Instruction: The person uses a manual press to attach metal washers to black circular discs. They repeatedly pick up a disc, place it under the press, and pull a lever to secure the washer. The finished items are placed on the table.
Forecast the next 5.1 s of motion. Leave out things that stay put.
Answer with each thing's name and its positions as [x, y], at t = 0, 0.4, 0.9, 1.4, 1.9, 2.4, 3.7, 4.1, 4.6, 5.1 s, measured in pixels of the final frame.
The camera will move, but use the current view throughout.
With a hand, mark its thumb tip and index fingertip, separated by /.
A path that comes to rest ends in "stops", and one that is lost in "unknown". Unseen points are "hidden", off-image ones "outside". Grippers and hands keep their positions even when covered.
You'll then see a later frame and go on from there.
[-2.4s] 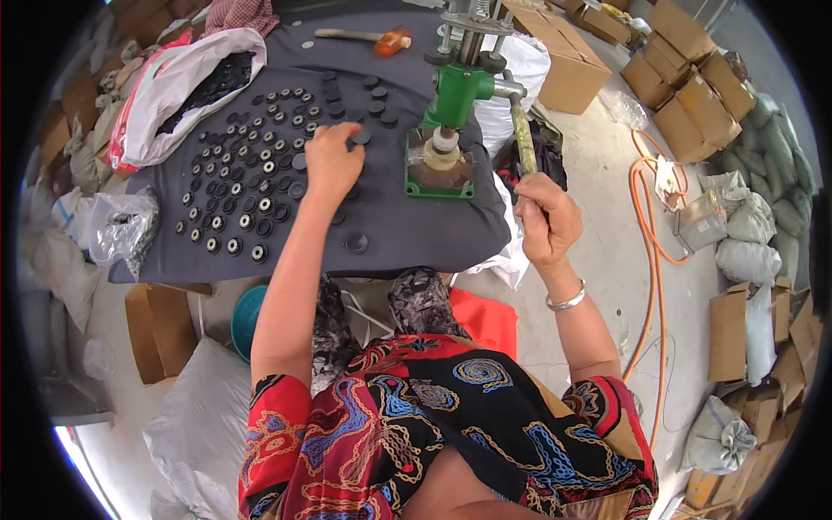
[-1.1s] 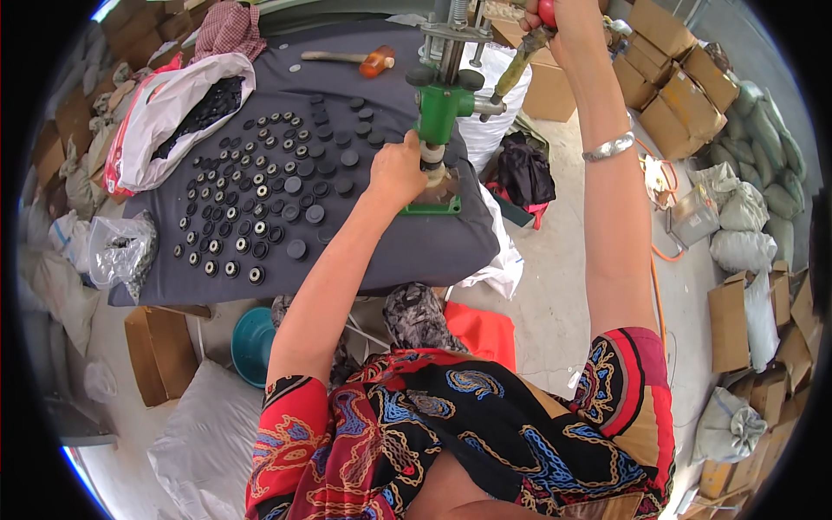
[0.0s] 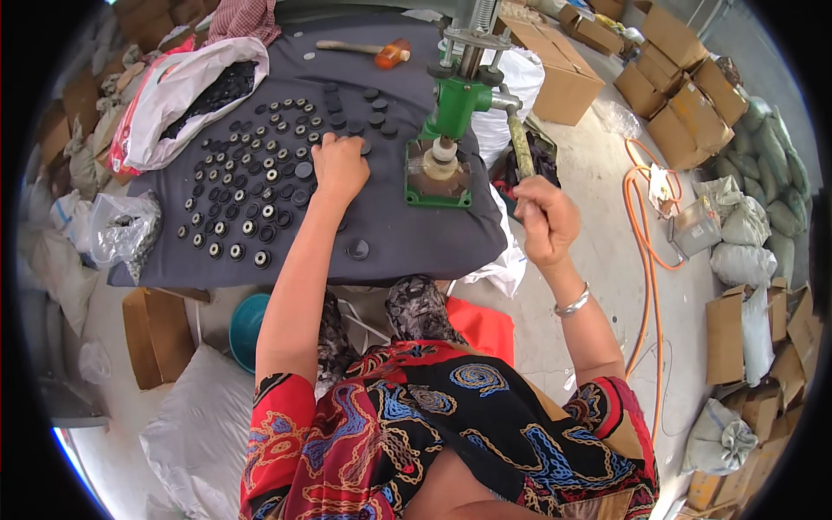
press lever with red knob: [523, 159] [540, 95] [539, 76] [539, 74] [538, 103] [524, 147] [538, 73] [542, 77] [519, 155] [536, 101]
black round disc: hidden hidden [380, 169] [432, 154] [434, 153] hidden hidden hidden hidden hidden
black round disc: [324, 200] [324, 200] [324, 200] [324, 200] [324, 200] [324, 200] [429, 156] [435, 152] hidden hidden
black round disc: hidden hidden [335, 222] [335, 222] [335, 222] [335, 222] [335, 222] [335, 222] [335, 222] [359, 204]
left hand: [357, 157]/[359, 148] [355, 182]/[357, 177] [387, 187]/[391, 174] [432, 168]/[416, 125] [445, 163]/[417, 122] [322, 173]/[321, 161] [429, 168]/[421, 137] [441, 162]/[426, 126] [412, 164]/[407, 137] [338, 223]/[346, 208]
right hand: [531, 198]/[521, 189] [581, 53]/[556, 35] [577, 15]/[553, 1] [578, 9]/outside [584, 72]/[562, 54] [542, 185]/[529, 172] [579, 7]/outside [583, 20]/[563, 7] [525, 207]/[518, 203] [582, 63]/[561, 45]

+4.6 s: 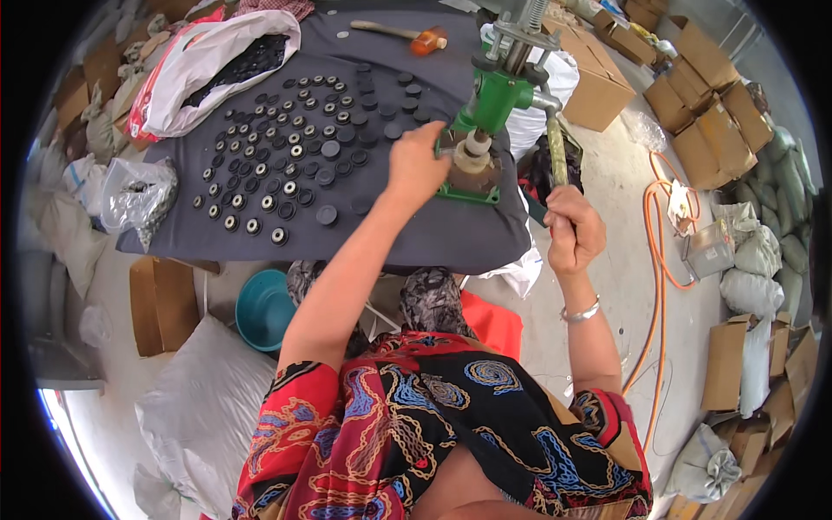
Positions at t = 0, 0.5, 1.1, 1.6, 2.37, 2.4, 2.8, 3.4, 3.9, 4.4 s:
press lever with red knob: [558, 159] [581, 107] [590, 85] [587, 86] [557, 162] [559, 162] [571, 131] [587, 85] [587, 79] [561, 149]
black round disc: [361, 205] [387, 189] [416, 172] [452, 151] hidden hidden hidden hidden hidden hidden
black round disc: [326, 214] [326, 214] [326, 214] [326, 214] [326, 214] [326, 214] [327, 214] [406, 166] [466, 148] [457, 147]
left hand: [444, 155]/[441, 127] [362, 207]/[371, 193] [408, 185]/[408, 162] [453, 164]/[446, 129] [439, 152]/[429, 117] [428, 150]/[420, 116] [328, 220]/[323, 200] [414, 179]/[406, 140] [472, 159]/[459, 112] [465, 160]/[452, 117]
right hand: [558, 212]/[552, 207] [631, 75]/[612, 55] [637, 34]/[618, 17] [638, 35]/[619, 19] [567, 204]/[560, 193] [553, 213]/[547, 205] [604, 149]/[591, 132] [630, 35]/[613, 21] [629, 26]/[613, 14] [572, 203]/[565, 192]

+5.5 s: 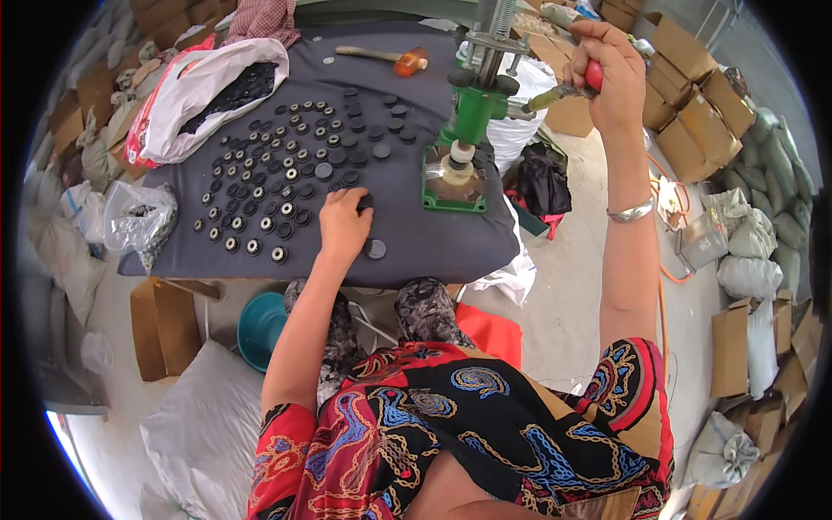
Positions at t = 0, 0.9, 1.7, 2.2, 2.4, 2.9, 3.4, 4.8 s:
press lever with red knob: [554, 95] [550, 112] [546, 126] [556, 98] [555, 99] [553, 99] [552, 109] [547, 115]
black round disc: [364, 203] [453, 159] hidden hidden hidden hidden hidden hidden
black round disc: [324, 170] [324, 170] [335, 170] [342, 170] [343, 168] [444, 166] [453, 164] hidden
left hand: [366, 211]/[365, 191] [457, 171]/[445, 137] [337, 178]/[335, 168] [345, 179]/[336, 165] [344, 176]/[334, 161] [443, 180]/[436, 151] [457, 174]/[445, 143] [340, 167]/[347, 155]
right hand: [588, 44]/[566, 28] [598, 87]/[577, 71] [582, 126]/[566, 108] [590, 51]/[568, 36] [591, 51]/[568, 36] [593, 52]/[569, 35] [595, 81]/[574, 66] [584, 105]/[567, 95]

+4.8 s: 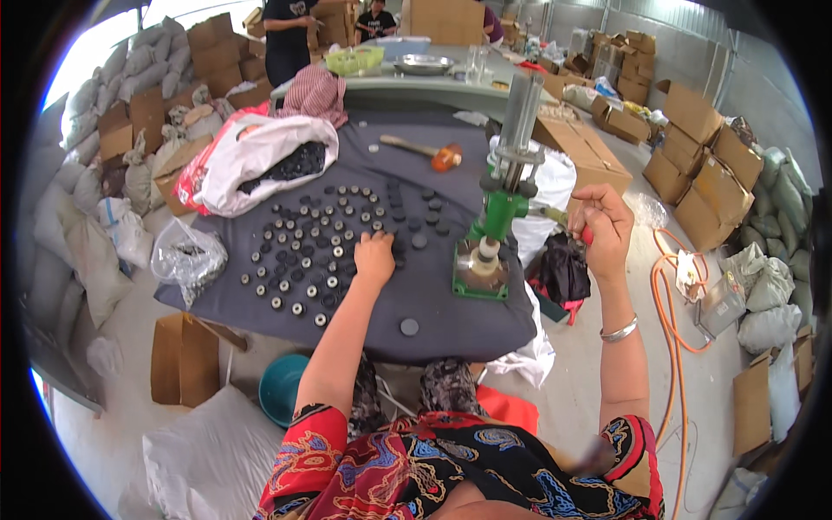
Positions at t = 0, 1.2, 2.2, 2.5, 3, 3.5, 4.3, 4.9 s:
press lever with red knob: [559, 217] [567, 200] [551, 252] [551, 245] [564, 205] [566, 205] [553, 247] [566, 208]
black round disc: hidden [460, 252] [478, 256] hidden hidden hidden hidden hidden
black round disc: [400, 245] [400, 245] [400, 245] [407, 243] [417, 241] [482, 253] hidden hidden
black round disc: [419, 240] [419, 240] [419, 240] [419, 240] [419, 240] [419, 240] [448, 249] [473, 257]
left hand: [382, 251]/[389, 241] [460, 265]/[453, 230] [482, 266]/[473, 230] [406, 247]/[398, 230] [418, 251]/[411, 229] [484, 264]/[473, 228] [424, 244]/[420, 229] [473, 268]/[468, 234]
right hand: [589, 206]/[575, 198] [594, 158]/[576, 146] [558, 300]/[549, 292] [564, 281]/[554, 273] [596, 165]/[576, 152] [599, 166]/[578, 151] [561, 290]/[550, 279] [599, 173]/[578, 161]

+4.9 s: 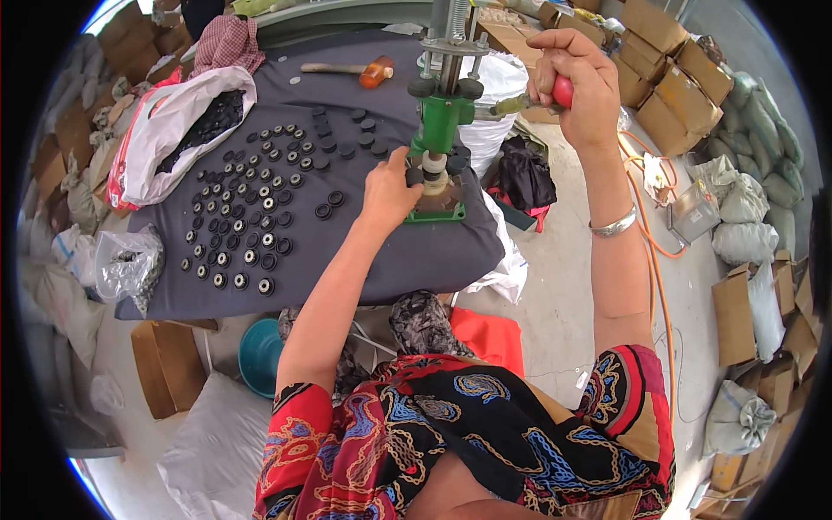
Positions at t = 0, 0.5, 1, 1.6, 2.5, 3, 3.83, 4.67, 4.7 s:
press lever with red knob: [519, 104] [516, 105] [517, 117] [509, 144] [516, 87] [517, 100] [503, 138] [515, 92] [515, 92]
black round disc: hidden hidden hidden hidden [409, 177] [424, 170] hidden hidden hidden
black round disc: hidden hidden hidden hidden [320, 161] [320, 161] hidden [423, 171] [423, 171]
left hand: [417, 188]/[405, 151] [434, 181]/[410, 145] [438, 179]/[411, 145] [375, 161]/[381, 144] [410, 188]/[399, 160] [429, 180]/[411, 147] [338, 176]/[334, 166] [421, 184]/[410, 150] [423, 183]/[411, 148]
right hand: [560, 60]/[528, 46] [559, 66]/[528, 51] [562, 99]/[533, 81] [531, 188]/[516, 179] [551, 25]/[524, 18] [560, 55]/[531, 42] [533, 183]/[519, 177] [556, 34]/[526, 23] [556, 34]/[526, 23]

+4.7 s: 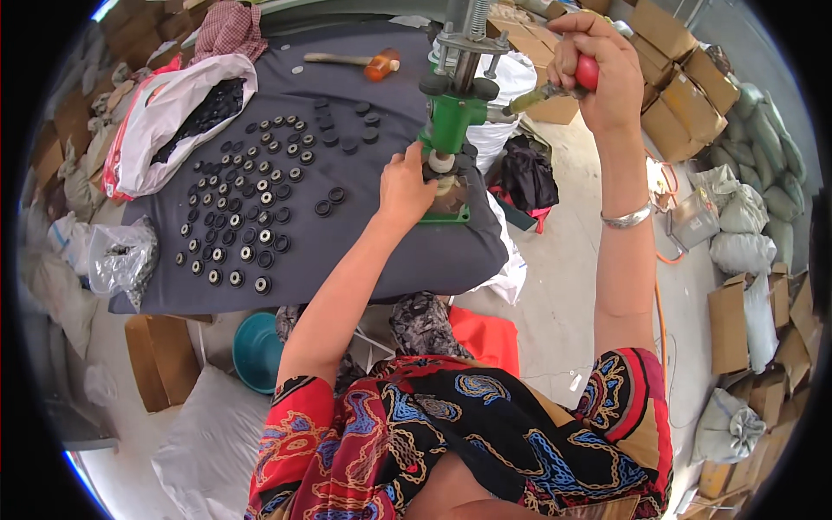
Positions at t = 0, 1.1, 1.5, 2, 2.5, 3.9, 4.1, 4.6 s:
press lever with red knob: [536, 96] [529, 121] [535, 104] stops
black round disc: [348, 146] [358, 160] [361, 165] [357, 172] hidden [369, 169] [369, 170] [388, 169]
left hand: [429, 182]/[418, 146] [357, 160]/[357, 143] [364, 176]/[362, 158] [353, 177]/[358, 162] [354, 184]/[359, 167] [374, 182]/[365, 154] [374, 180]/[371, 157] [376, 182]/[374, 163]
right hand: [583, 40]/[552, 26] [579, 124]/[552, 109] [586, 58]/[552, 45] [585, 59]/[552, 42] [589, 58]/[556, 41] [589, 58]/[558, 43] [591, 59]/[557, 41] [601, 59]/[575, 47]

